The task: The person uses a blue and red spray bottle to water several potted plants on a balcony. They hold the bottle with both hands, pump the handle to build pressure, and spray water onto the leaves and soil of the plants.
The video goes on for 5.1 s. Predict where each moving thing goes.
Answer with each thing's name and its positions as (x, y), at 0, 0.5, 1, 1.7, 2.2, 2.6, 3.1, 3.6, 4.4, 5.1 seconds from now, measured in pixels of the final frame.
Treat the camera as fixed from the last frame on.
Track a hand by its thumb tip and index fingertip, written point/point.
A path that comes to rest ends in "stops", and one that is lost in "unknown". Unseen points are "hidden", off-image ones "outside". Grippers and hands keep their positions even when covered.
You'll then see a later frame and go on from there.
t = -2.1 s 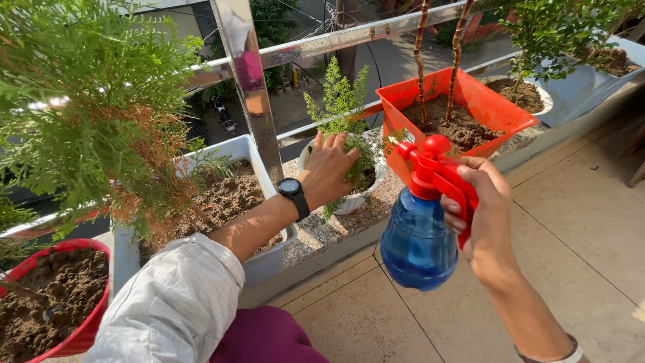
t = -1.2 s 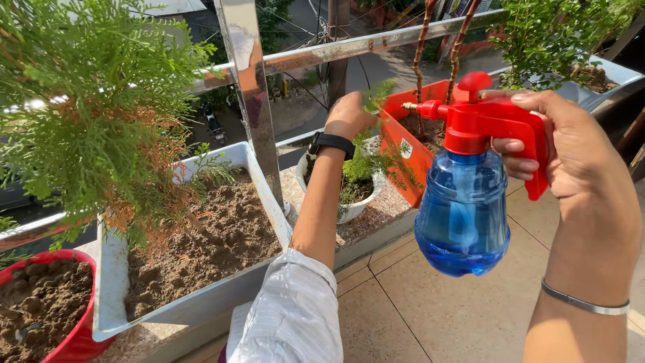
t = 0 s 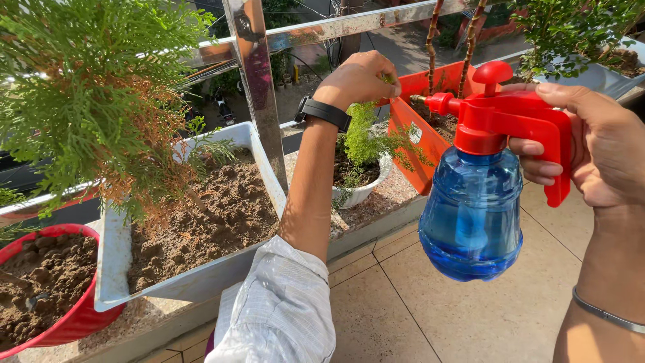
blue spray bottle with red pump top: (476, 182) (485, 198) (455, 198) (411, 240) (420, 226) (421, 224) (427, 217) (412, 221) (409, 218) (412, 215)
left hand: (397, 92)/(395, 84) (403, 70)/(403, 61) (417, 73)/(418, 63) (380, 85)/(373, 78) (377, 94)/(367, 84) (388, 98)/(382, 86) (380, 84)/(386, 86) (381, 95)/(384, 92) (374, 65)/(349, 38) (407, 120)/(405, 112)
right hand: (548, 91)/(501, 98) (551, 113)/(505, 115) (517, 130)/(485, 129) (483, 227)/(458, 205) (484, 216)/(468, 203) (487, 218)/(474, 205) (503, 220)/(490, 210) (488, 227)/(481, 217) (479, 221)/(471, 210) (483, 220)/(474, 208)

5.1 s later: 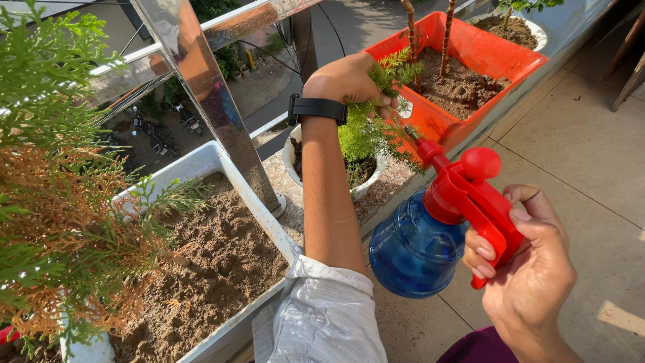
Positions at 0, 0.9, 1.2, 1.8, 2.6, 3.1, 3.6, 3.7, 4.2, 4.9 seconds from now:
blue spray bottle with red pump top: (430, 226) (430, 227) (430, 230) (437, 233) (446, 235) (451, 234) (448, 232) (449, 231) (435, 231) (429, 230)
left hand: (391, 104)/(386, 94) (391, 101)/(390, 88) (376, 83)/(377, 74) (426, 63)/(416, 28) (388, 141)/(380, 123) (389, 135)/(390, 119) (392, 136)/(397, 114) (391, 133)/(395, 113) (362, 108)/(362, 85) (363, 95)/(335, 74)
right hand: (525, 219)/(507, 203) (529, 221)/(510, 209) (521, 222)/(506, 213) (524, 218)/(508, 209) (542, 219)/(521, 214) (542, 217)/(528, 215) (536, 214)/(526, 211) (537, 213)/(527, 210) (525, 220)/(513, 213) (514, 211)/(506, 215)

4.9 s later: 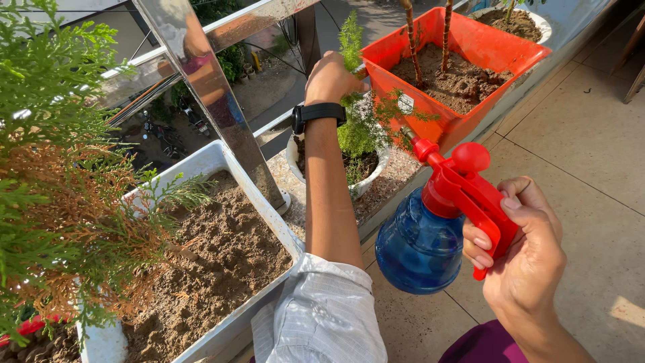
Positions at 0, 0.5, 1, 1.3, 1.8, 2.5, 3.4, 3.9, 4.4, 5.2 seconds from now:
blue spray bottle with red pump top: (430, 222) (431, 214) (421, 217) (412, 217) (399, 222) (389, 227) (481, 121) (474, 133) (487, 137) (506, 148)
left hand: (365, 90)/(337, 70) (369, 115)/(352, 82) (395, 116)/(382, 81) (395, 115)/(386, 74) (393, 110)/(388, 74) (377, 72)/(366, 29) (323, 8)/outside (357, 78)/(304, 48) (361, 97)/(351, 88) (368, 156)/(361, 75)
right hand: (514, 201)/(507, 204) (522, 201)/(509, 200) (502, 200)/(495, 201) (487, 201)/(482, 203) (465, 201)/(460, 202) (448, 199)/(446, 203) outside (550, 11)/(496, 29) (564, 12)/(504, 37) (574, 27)/(514, 40)

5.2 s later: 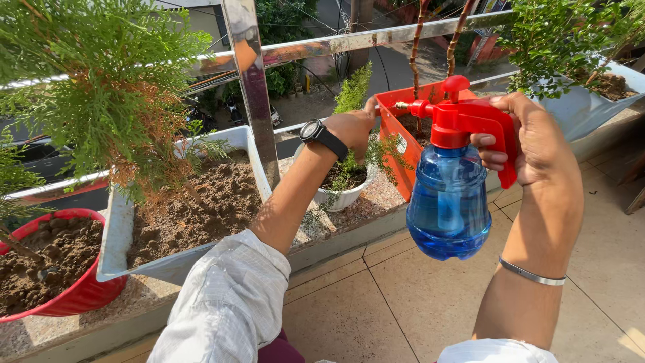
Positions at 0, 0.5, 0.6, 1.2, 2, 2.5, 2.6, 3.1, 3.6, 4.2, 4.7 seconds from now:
blue spray bottle with red pump top: (450, 175) (450, 175) (452, 177) (459, 186) (455, 179) (456, 179) (455, 180) (451, 181) (446, 183) stops
left hand: (360, 163)/(372, 102) (354, 179)/(364, 137) (359, 162)/(364, 123) (366, 122)/(376, 121) (386, 123)/(396, 115) (375, 160)/(382, 144) (378, 144)/(381, 134) (361, 135)/(369, 118) (370, 126)/(359, 113) (351, 127)/(356, 120) (362, 129)/(360, 123)
right hand: (501, 101)/(471, 102) (501, 95)/(475, 104) (502, 96)/(479, 108) (508, 103)/(479, 114) (510, 101)/(474, 104) (515, 100)/(479, 106) (513, 101)/(480, 105) (505, 102)/(487, 107) (496, 104)/(475, 112) (487, 103)/(466, 118) (488, 102)/(467, 117)

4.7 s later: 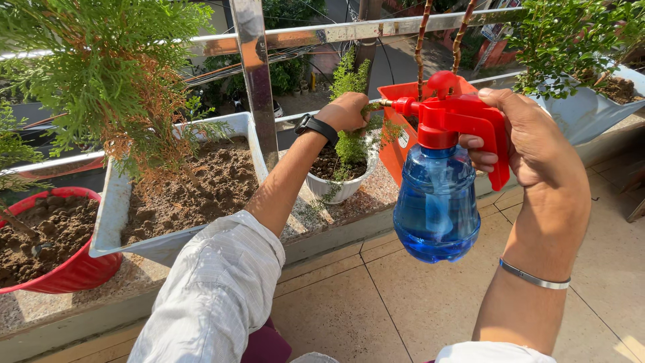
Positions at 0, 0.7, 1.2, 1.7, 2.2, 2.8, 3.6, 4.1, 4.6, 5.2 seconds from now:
blue spray bottle with red pump top: (438, 175) (432, 169) (430, 163) (436, 166) (445, 167) (445, 167) (449, 169) (445, 172) (434, 175) (423, 167)
left hand: (363, 123)/(361, 117) (386, 84)/(377, 102) (356, 76)/(325, 73) (384, 124)/(369, 113) (381, 88)/(372, 98) (380, 99)/(377, 84) (374, 152)/(384, 141) (374, 132)/(376, 116) (373, 114)/(372, 104) (357, 58)/(337, 47)
right hand: (486, 93)/(465, 109) (494, 88)/(458, 94) (499, 79)/(465, 90) (508, 80)/(476, 90) (516, 84)/(482, 89) (511, 84)/(485, 93) (513, 82)/(486, 98) (506, 91)/(479, 97) (489, 92)/(459, 104) (476, 90)/(451, 90)

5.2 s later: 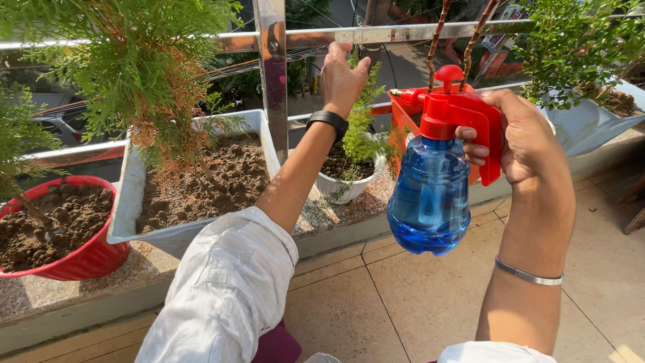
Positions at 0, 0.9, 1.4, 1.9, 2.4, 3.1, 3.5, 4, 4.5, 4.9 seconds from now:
blue spray bottle with red pump top: (433, 168) (440, 164) (439, 168) (440, 169) (445, 170) (457, 177) (457, 175) (445, 171) (438, 171) (435, 171)
left hand: (370, 61)/(350, 50) (391, 118)/(374, 94) (389, 95)/(396, 92) (395, 83)/(408, 79) (398, 82)/(405, 76) (376, 142)/(380, 138) (373, 139)/(382, 135) (393, 120)/(399, 106) (362, 122)/(367, 109) (363, 172)/(362, 157)
right hand: (489, 95)/(464, 95) (499, 90)/(471, 94) (496, 94)/(472, 96) (496, 92)/(472, 97) (504, 91)/(475, 97) (513, 99)/(483, 101) (514, 99)/(485, 102) (502, 97)/(478, 102) (491, 96)/(464, 97) (485, 95)/(460, 104)

